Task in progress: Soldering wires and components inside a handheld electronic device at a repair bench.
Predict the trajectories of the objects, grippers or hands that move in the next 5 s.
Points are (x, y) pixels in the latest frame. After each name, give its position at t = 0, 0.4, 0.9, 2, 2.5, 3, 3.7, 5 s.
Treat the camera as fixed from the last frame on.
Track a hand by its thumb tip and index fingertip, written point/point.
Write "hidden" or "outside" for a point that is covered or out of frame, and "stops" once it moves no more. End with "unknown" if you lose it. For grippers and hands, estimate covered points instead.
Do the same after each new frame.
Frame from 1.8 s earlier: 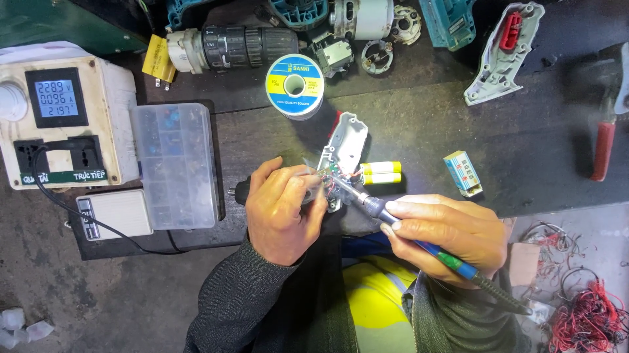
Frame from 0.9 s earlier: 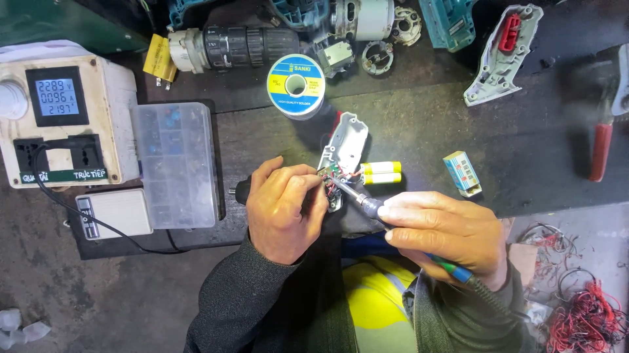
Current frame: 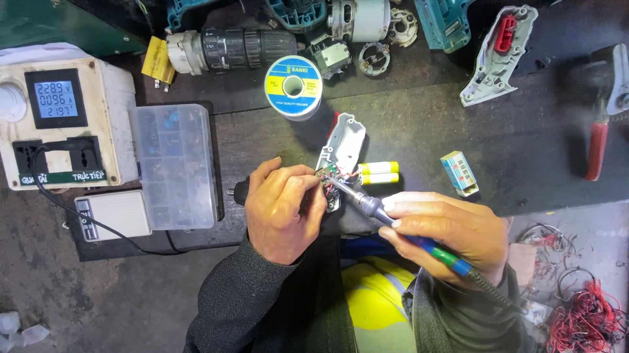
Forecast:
soldering iron with blue and green handle: (409, 232) (410, 232) (408, 231) (408, 230) (437, 224) (411, 224) stops
right hand: (382, 233)/(394, 225) (390, 237)/(400, 229) (387, 236)/(397, 231) (389, 236)/(398, 235) (405, 226)/(437, 230) (383, 224)/(405, 227) (390, 227)/(409, 228) (384, 226)/(404, 225)

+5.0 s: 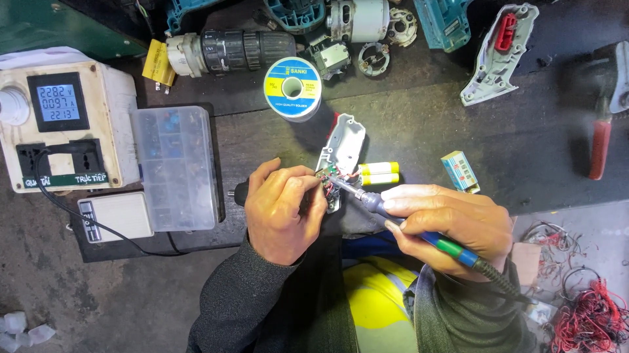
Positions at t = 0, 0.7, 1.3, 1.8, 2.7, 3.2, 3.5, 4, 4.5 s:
soldering iron with blue and green handle: (410, 226) (420, 229) (396, 254) (390, 248) (387, 243) (452, 244) (420, 253) (383, 255) (382, 254)
right hand: (382, 227)/(402, 226) (397, 231)/(411, 240) (398, 280)/(391, 265) (393, 274)/(381, 262) (386, 268)/(380, 259) (440, 251)/(445, 243) (407, 245)/(415, 250) (367, 254)/(376, 247) (366, 254)/(374, 246)

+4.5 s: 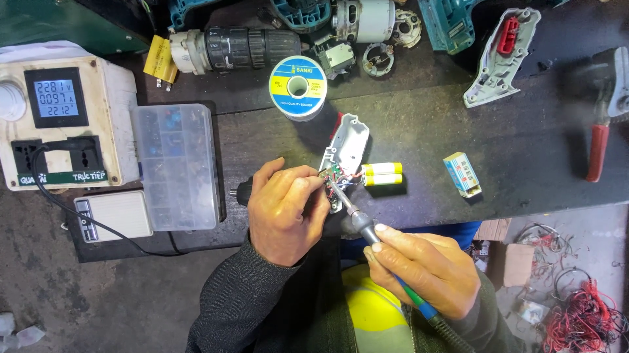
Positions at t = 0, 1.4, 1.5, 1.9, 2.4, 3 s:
soldering iron with blue and green handle: (385, 254) (381, 254) (381, 253) (382, 254) (395, 262) (520, 228)
right hand: (368, 254)/(378, 246) (364, 252)/(374, 246) (365, 252)/(374, 247) (366, 253)/(376, 248) (378, 262)/(387, 255) (534, 228)/(536, 229)

